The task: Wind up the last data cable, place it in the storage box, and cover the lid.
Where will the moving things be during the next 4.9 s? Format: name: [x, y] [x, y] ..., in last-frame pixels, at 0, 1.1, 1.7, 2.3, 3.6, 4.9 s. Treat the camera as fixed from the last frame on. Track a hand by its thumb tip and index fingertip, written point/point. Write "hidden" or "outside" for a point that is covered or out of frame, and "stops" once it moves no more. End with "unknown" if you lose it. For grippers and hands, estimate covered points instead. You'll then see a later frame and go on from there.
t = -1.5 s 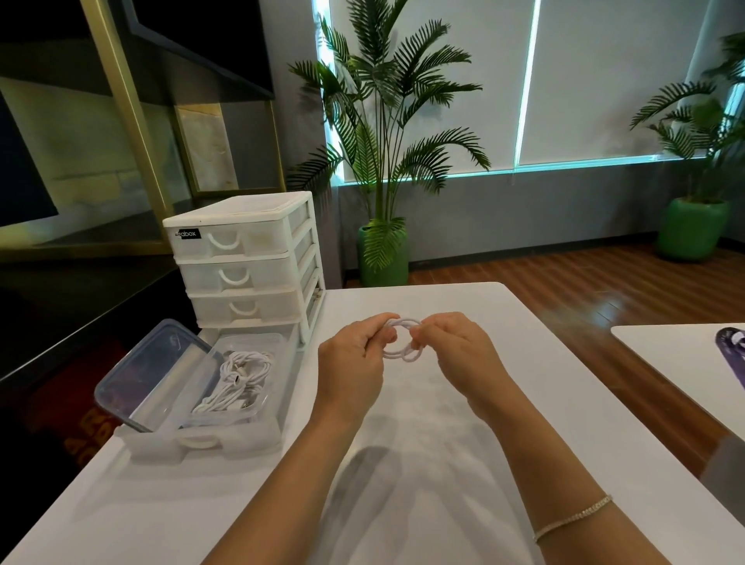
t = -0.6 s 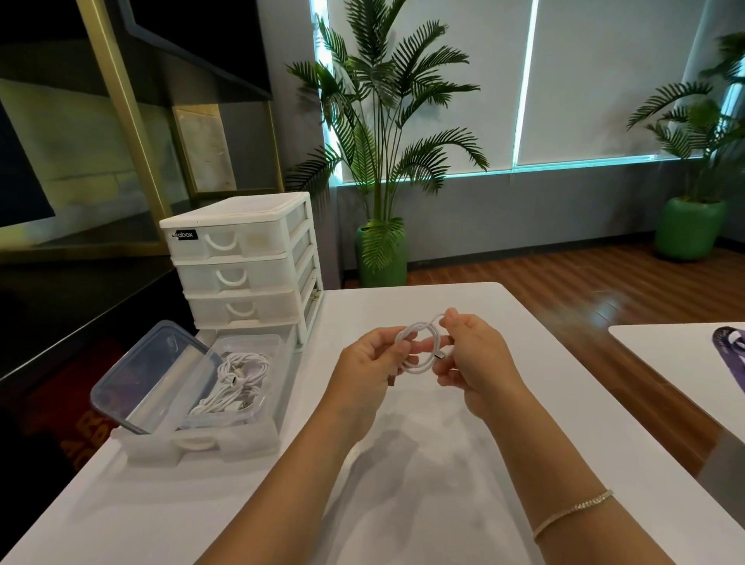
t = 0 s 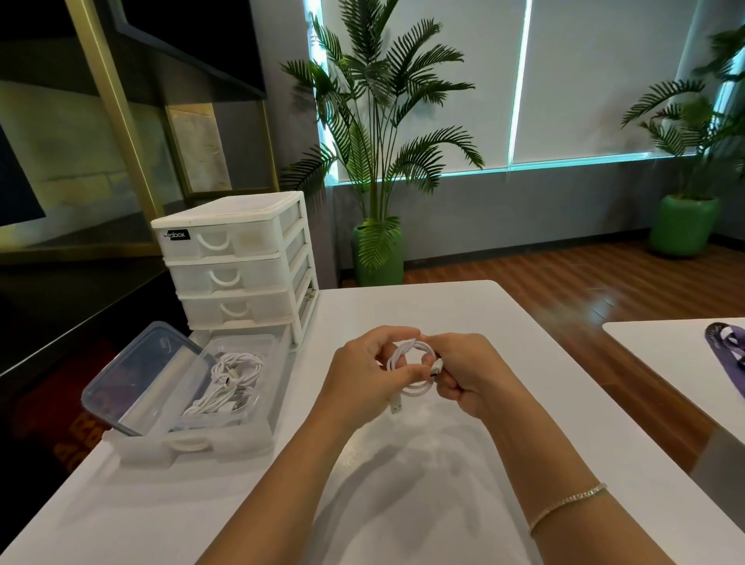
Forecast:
white coiled USB cable: [411, 367] [386, 351] [384, 345] [387, 352] [379, 349] [391, 356]
left hand: [431, 360]/[422, 326] [378, 327]/[385, 328] [374, 324]/[383, 319] [379, 334]/[378, 312] [380, 327]/[375, 328] [390, 348]/[401, 339]
right hand: [425, 350]/[411, 359] [400, 335]/[391, 337] [395, 327]/[396, 326] [413, 320]/[405, 338] [385, 338]/[386, 326] [406, 329]/[400, 309]

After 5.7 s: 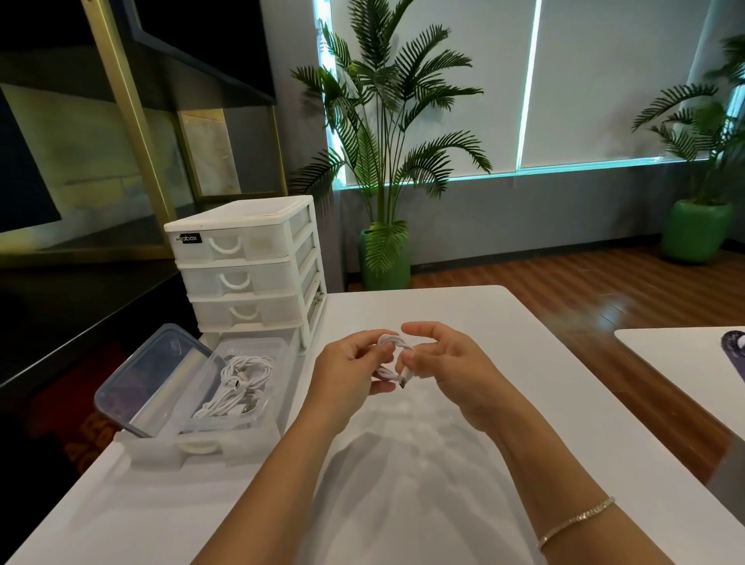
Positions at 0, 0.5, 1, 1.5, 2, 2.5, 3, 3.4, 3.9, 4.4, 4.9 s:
white coiled USB cable: [392, 359] [392, 348] [386, 350] [335, 345] [235, 353] hidden hidden hidden hidden hidden hidden
clear box lid with gray rim: [156, 381] [156, 381] [156, 381] [156, 381] [156, 381] [156, 381] [163, 381] [167, 352] [197, 374] [211, 379] [210, 377]
left hand: [390, 338]/[400, 330] [379, 320]/[388, 314] [368, 323]/[374, 321] [323, 329]/[318, 327] [194, 314]/[198, 312] [179, 316]/[184, 316] [151, 354]/[152, 331] [181, 317]/[194, 306] [270, 356]/[271, 333] [201, 368]/[192, 369] [188, 368]/[184, 375]
right hand: [395, 347]/[395, 327] [392, 355]/[394, 351] [385, 357]/[401, 322] [331, 345]/[356, 321] [236, 344]/[252, 334] [240, 348]/[258, 336] [246, 329]/[260, 333] [260, 326]/[274, 335] [274, 351]/[278, 370] [261, 361]/[273, 369] [248, 369]/[267, 370]

